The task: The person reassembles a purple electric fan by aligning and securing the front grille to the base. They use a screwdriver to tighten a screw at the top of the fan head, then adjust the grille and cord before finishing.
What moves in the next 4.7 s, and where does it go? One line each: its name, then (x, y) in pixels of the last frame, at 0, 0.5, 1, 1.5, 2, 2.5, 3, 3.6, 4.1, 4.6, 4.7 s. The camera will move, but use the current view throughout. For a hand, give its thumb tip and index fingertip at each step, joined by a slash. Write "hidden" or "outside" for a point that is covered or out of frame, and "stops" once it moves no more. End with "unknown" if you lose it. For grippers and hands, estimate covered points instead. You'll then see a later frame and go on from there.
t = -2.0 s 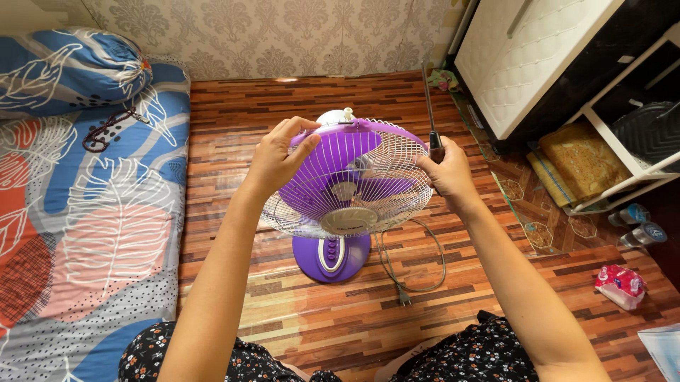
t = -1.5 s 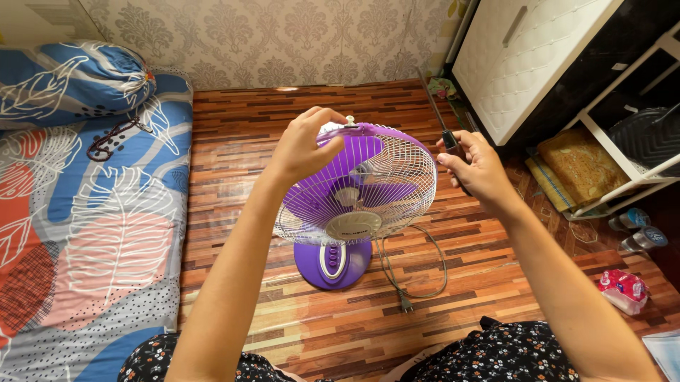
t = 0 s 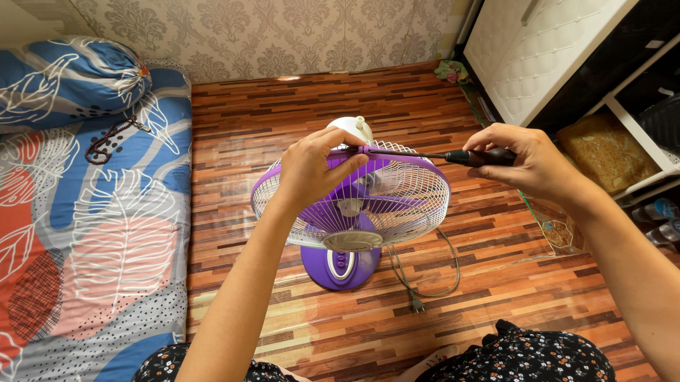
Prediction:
right hand: (479, 172)/(467, 150) (474, 174)/(473, 149) (470, 169)/(463, 157) (479, 169)/(474, 154) (481, 169)/(480, 152) (477, 169)/(472, 159) (481, 170)/(478, 156) (485, 168)/(484, 153) (485, 166)/(482, 151) (484, 167)/(480, 152) (490, 169)/(486, 150)

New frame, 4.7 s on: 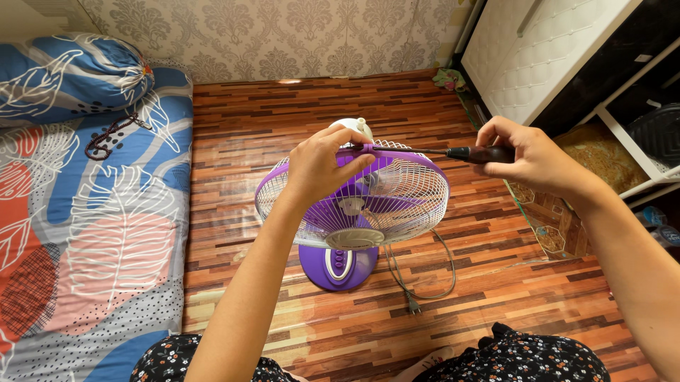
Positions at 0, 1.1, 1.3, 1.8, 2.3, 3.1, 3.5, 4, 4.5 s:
right hand: (481, 168)/(477, 150) (477, 165)/(474, 151) (477, 165)/(470, 153) (479, 163)/(478, 149) (477, 169)/(471, 160) (474, 170)/(466, 159) (478, 172)/(473, 156) (475, 164)/(468, 161) (472, 166)/(469, 151)

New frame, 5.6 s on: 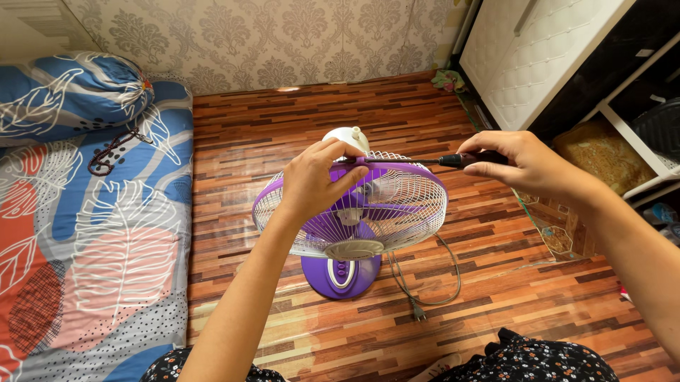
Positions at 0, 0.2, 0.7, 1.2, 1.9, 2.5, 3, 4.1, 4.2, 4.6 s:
black-handled screwdriver: (446, 160) (443, 162) (447, 159) (449, 157) (448, 159) (449, 164) (448, 160) (447, 153) (450, 155) (464, 147)
left hand: (367, 170)/(358, 159) (365, 169)/(357, 160) (369, 169)/(357, 155) (369, 168)/(358, 157) (368, 168)/(357, 156) (372, 169)/(359, 159) (365, 169)/(355, 157) (363, 159)/(353, 147) stops
right hand: (468, 172)/(459, 158) (465, 166)/(455, 166) (472, 171)/(464, 153) (470, 166)/(464, 159) (471, 173)/(470, 160) (466, 171)/(459, 176) (461, 175)/(458, 158) (447, 156)/(442, 164) (448, 163)/(442, 159) (452, 154)/(449, 134)

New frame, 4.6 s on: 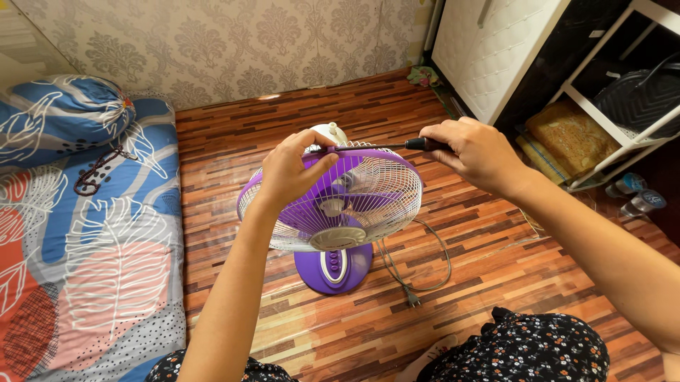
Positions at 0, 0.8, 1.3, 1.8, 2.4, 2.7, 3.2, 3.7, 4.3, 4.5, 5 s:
purple table fan: (331, 206) (329, 200) (345, 200) (347, 197) (350, 197) (346, 191) (340, 182) (342, 183) (362, 183) (345, 177) (345, 177)
black-handled screwdriver: (413, 143) (430, 147) (435, 226) (386, 281) (381, 287) (364, 277) stops
grey fan power cord with plug: (429, 286) (429, 286) (429, 286) (429, 286) (429, 286) (429, 286) (421, 237) (414, 223) (577, 258) (579, 289) (528, 300)
left hand: (338, 158)/(328, 145) (335, 152)/(327, 141) (339, 153)/(327, 132) (342, 155)/(330, 140) (334, 169)/(324, 152) (336, 162)/(323, 146) (330, 155)/(317, 139) (336, 142)/(323, 126) (357, 151)/(343, 117) (362, 198)/(375, 171) (363, 253)/(359, 250)
right hand: (427, 153)/(423, 134) (440, 157)/(440, 143) (425, 221)/(424, 225) (371, 290)/(377, 291) (367, 304)/(380, 297) (373, 281)/(385, 278) (386, 278)/(388, 274) (385, 246)/(391, 247) (397, 251)/(402, 254) (392, 252)/(396, 253) (375, 235)/(369, 222)

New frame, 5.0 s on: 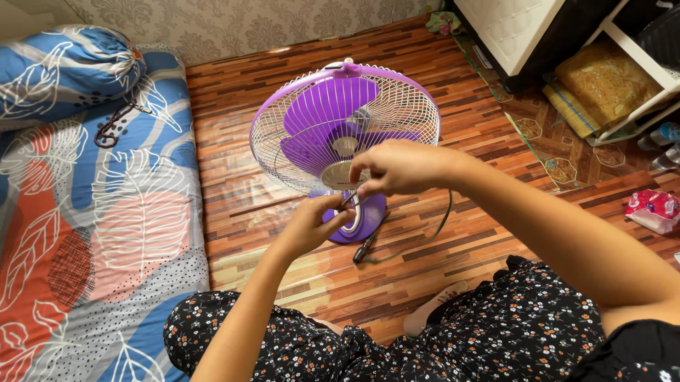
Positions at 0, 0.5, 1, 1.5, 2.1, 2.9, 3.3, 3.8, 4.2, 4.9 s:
grey fan power cord with plug: (438, 218) (326, 157) (308, 145) (272, 110) (326, 74) (455, 161) (418, 187) (374, 240) (331, 218) (244, 190)
left hand: (353, 217)/(350, 215) (299, 217)/(301, 217) (276, 205)/(281, 204) (221, 181)/(225, 179) (236, 163)/(241, 163) (289, 217)/(294, 213) (334, 220)/(338, 217) (361, 215)/(363, 210) (316, 214)/(324, 209) (277, 186)/(284, 183)
right hand: (362, 197)/(357, 186) (354, 149)/(357, 140) (346, 130)/(349, 125) (312, 104)/(310, 97) (380, 73)/(381, 73) (453, 168)/(451, 169) (400, 202)/(399, 199) (346, 226)/(342, 230) (339, 237)/(337, 225) (262, 205)/(255, 195)

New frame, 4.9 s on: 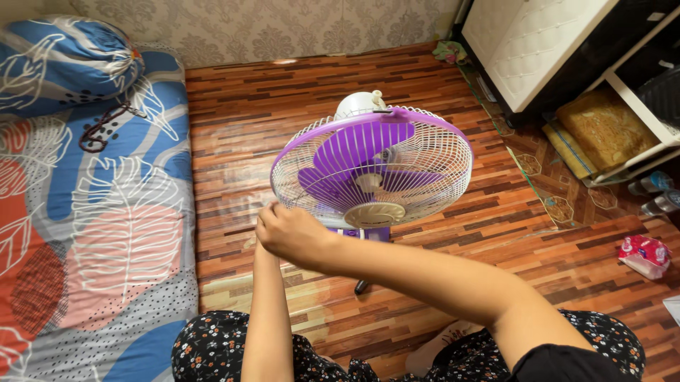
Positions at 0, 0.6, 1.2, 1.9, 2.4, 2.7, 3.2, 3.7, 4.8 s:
purple table fan: (369, 179) (357, 186) (368, 185) (360, 177) (360, 173) (354, 175) (356, 178) (358, 188) (374, 175)
grey fan power cord with plug: (268, 221) (293, 113) (449, 102) hidden hidden hidden hidden hidden hidden
left hand: (280, 203)/(287, 199) (257, 165)/(268, 165) (284, 153)/(286, 151) (266, 166)/(276, 151) (291, 188)/(269, 149) (281, 183)/(267, 156) (353, 158)/(320, 106) (352, 178)/(318, 127) (312, 213)/(277, 190)
right hand: (280, 233)/(272, 222) (311, 84)/(308, 86) (457, 94)/(460, 87) (450, 107)/(436, 120) (450, 130)/(433, 108) (436, 138)/(425, 115) (349, 154)/(357, 90) (357, 156)/(372, 112) (496, 154)/(481, 154)

